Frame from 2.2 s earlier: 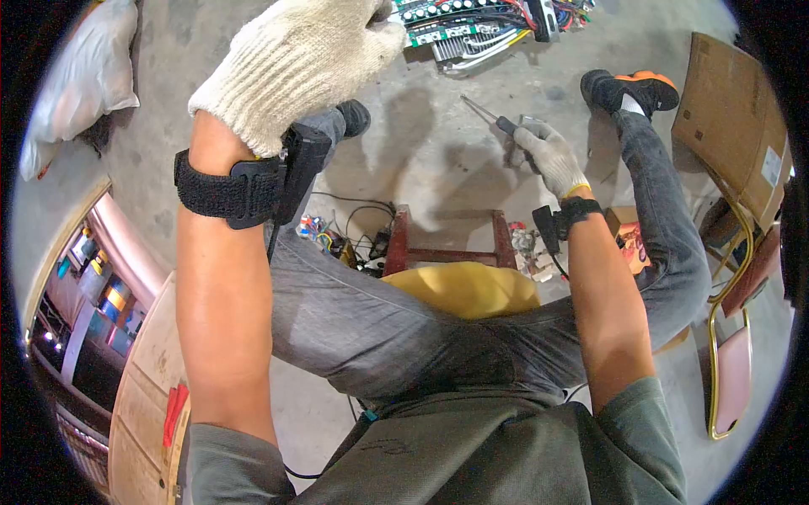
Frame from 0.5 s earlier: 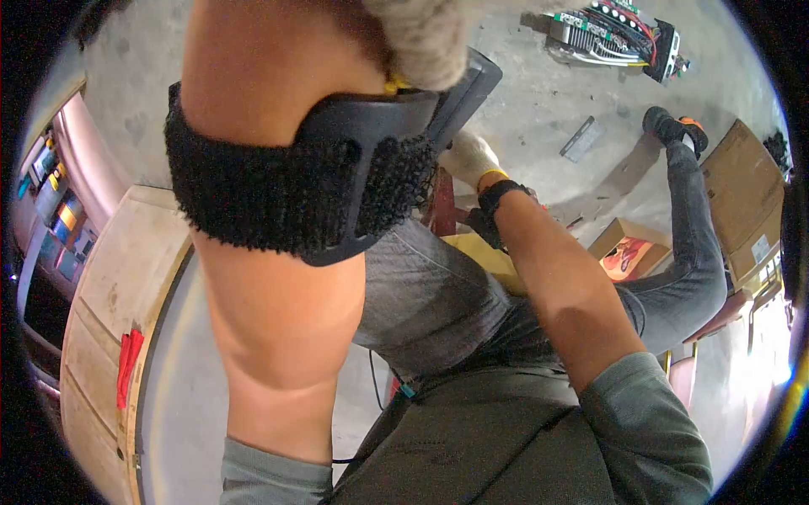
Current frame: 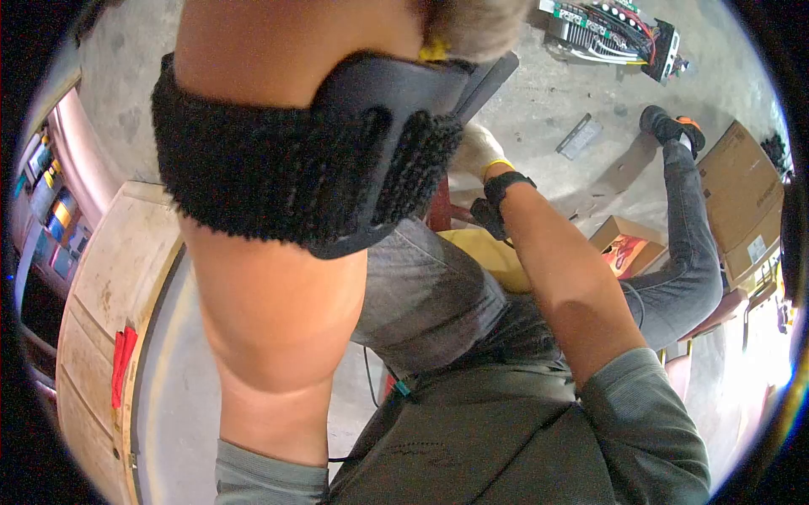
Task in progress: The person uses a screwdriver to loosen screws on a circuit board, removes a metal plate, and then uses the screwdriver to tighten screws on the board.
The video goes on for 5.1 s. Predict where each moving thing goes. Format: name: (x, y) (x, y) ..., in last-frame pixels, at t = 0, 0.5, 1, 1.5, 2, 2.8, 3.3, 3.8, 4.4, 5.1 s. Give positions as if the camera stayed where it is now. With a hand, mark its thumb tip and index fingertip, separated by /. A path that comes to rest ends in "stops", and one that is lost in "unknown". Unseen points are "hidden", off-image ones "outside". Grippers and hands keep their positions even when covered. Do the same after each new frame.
screwdriver with black and red handle: hidden (544, 132) (702, 256) (696, 262) (704, 276) (707, 279) (708, 272) (722, 264) (734, 208) (688, 92)
left hand: outside outside (675, 155)/(674, 118) (689, 183)/(684, 153) (719, 155)/(714, 143) (728, 178)/(724, 162) (715, 171)/(707, 156) (722, 156)/(708, 130) unknown
right hand: (433, 146)/(444, 136) (564, 157)/(562, 144) (701, 310)/(703, 272) (699, 316)/(697, 276) (705, 331)/(705, 288) (705, 336)/(708, 293) (703, 330)/(713, 293) (719, 321)/(731, 291) (741, 257)/(750, 233) (703, 128)/(713, 105)

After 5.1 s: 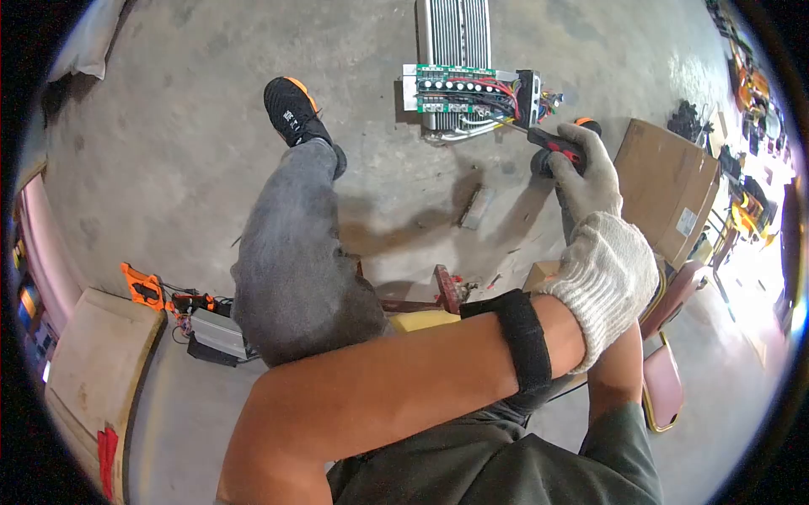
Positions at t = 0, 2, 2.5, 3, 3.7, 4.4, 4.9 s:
screwdriver with black and red handle: (536, 135) (500, 118) stops
right hand: (557, 160)/(565, 132) (515, 136)/(508, 116) (513, 129)/(516, 101) (510, 125)/(524, 95) (515, 132)/(528, 98) (519, 134)/(521, 101) (510, 130)/(526, 97)

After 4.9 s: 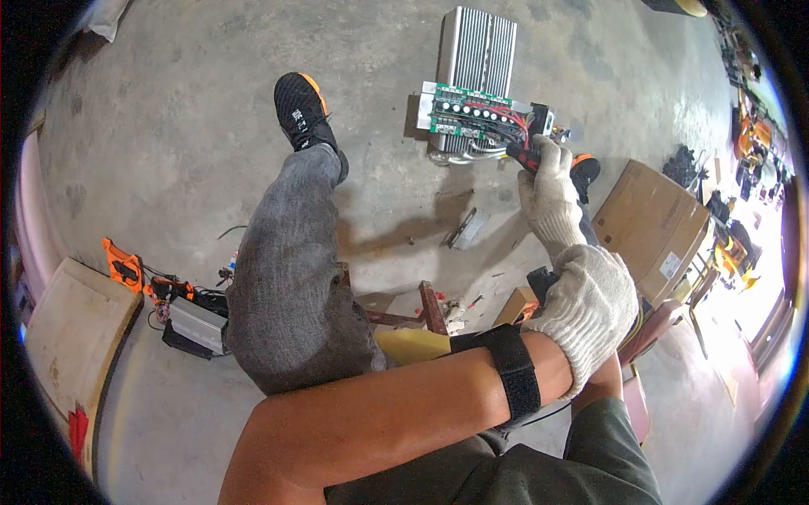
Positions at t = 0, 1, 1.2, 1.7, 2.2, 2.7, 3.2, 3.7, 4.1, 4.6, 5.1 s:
left hand: (582, 310)/(590, 289) (588, 307)/(591, 289) (589, 308)/(591, 290) (594, 302)/(589, 289) (595, 299)/(589, 286) (589, 300)/(585, 288) (575, 307)/(582, 287) (584, 305)/(584, 289) (578, 303)/(585, 288) stops

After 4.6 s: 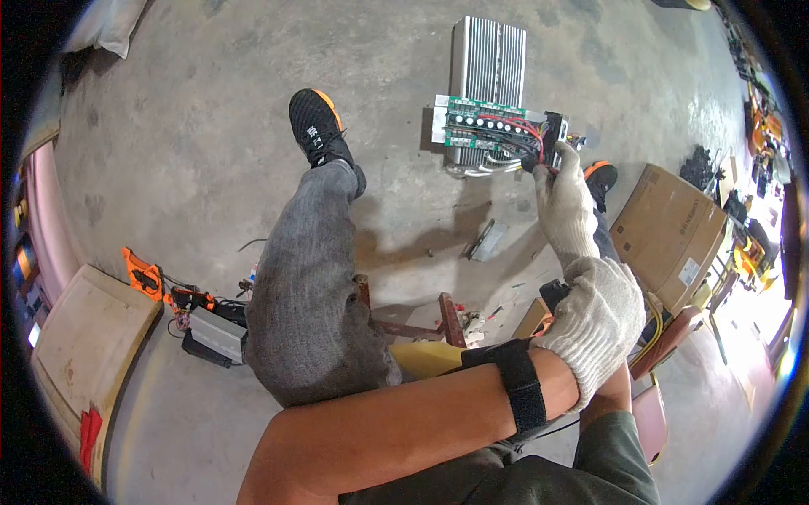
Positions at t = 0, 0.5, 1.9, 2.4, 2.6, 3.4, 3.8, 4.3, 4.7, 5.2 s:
screwdriver with black and red handle: (530, 163) (530, 162) (489, 164) (478, 161) (474, 160) (467, 151) (465, 153) (464, 152) (468, 152) (513, 159)
left hand: (592, 316)/(597, 296) (590, 315)/(598, 296) (604, 314)/(600, 300) (608, 311)/(604, 293) (606, 311)/(603, 296) (616, 318)/(617, 293) (621, 326)/(619, 305) (643, 310)/(641, 282) (629, 307)/(625, 281) (610, 322)/(610, 307)
right hand: (539, 173)/(561, 145) (542, 179)/(557, 150) (506, 191)/(504, 159) (497, 184)/(487, 158) (498, 181)/(483, 156) (472, 163)/(480, 129) (477, 168)/(483, 126) (475, 166)/(488, 131) (480, 168)/(491, 134) (528, 183)/(539, 157)

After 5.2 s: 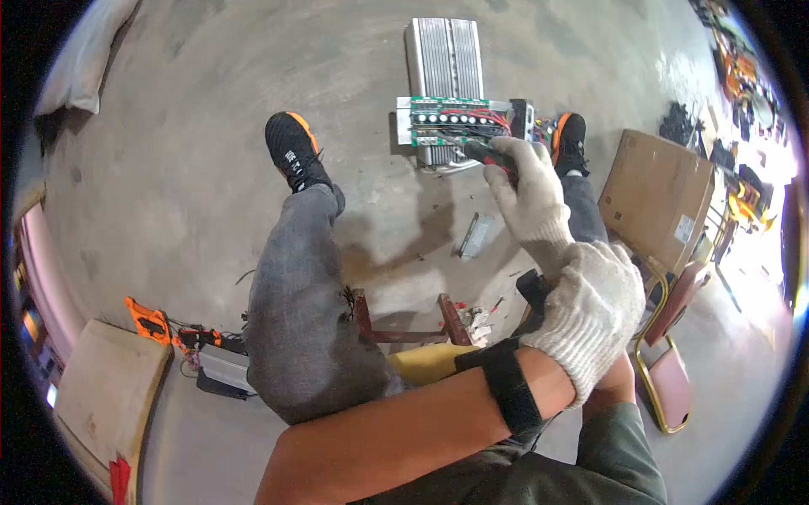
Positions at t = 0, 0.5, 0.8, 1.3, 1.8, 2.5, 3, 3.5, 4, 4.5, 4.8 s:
screwdriver with black and red handle: (475, 150) (534, 121) (527, 123) (524, 118) (533, 115) (526, 113) (528, 114) (524, 113) (526, 110) (505, 108) (503, 108)
left hand: (603, 296)/(600, 280) (597, 279)/(592, 257) (589, 285)/(587, 260) (587, 284)/(585, 258) (591, 285)/(588, 261) (591, 289)/(589, 263) (591, 291)/(589, 261) (592, 289)/(589, 261) (592, 285)/(591, 259) (590, 290)/(591, 266) (594, 303)/(592, 280)
right hand: (495, 171)/(501, 143) (549, 140)/(551, 116) (542, 135)/(540, 116) (537, 132)/(533, 114) (535, 117)/(546, 92) (537, 117)/(551, 95) (536, 116)/(550, 93) (538, 118)/(553, 95) (536, 114)/(547, 89) (525, 119)/(527, 96) (524, 121)/(520, 99)

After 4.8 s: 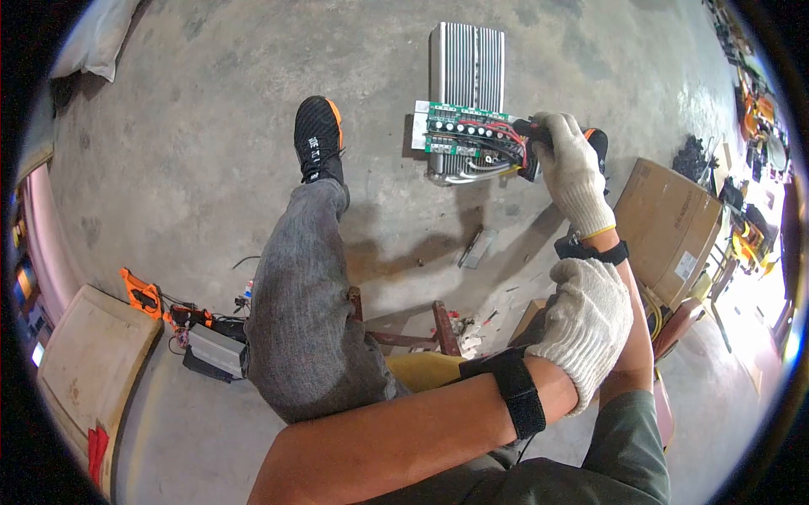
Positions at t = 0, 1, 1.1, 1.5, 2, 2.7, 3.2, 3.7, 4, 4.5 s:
screwdriver with black and red handle: (522, 126) (516, 126) (517, 126) (515, 124) (498, 123) (452, 116) (447, 115) (446, 113) (452, 117) (445, 113)
left hand: (588, 333)/(589, 310) (586, 334)/(586, 313) (588, 334)/(588, 312) (600, 320)/(594, 300) (629, 300)/(625, 280) (637, 295)/(628, 271) (644, 284)/(629, 265) (637, 288)/(633, 270) (637, 288)/(631, 273) (629, 286)/(626, 272)
right hand: (541, 142)/(541, 120) (527, 139)/(539, 107) (531, 138)/(544, 107) (528, 133)/(539, 104) (518, 137)/(520, 108) (478, 136)/(462, 107) (466, 130)/(457, 106) (455, 125)/(463, 104) (467, 123)/(473, 103) (461, 129)/(461, 99)

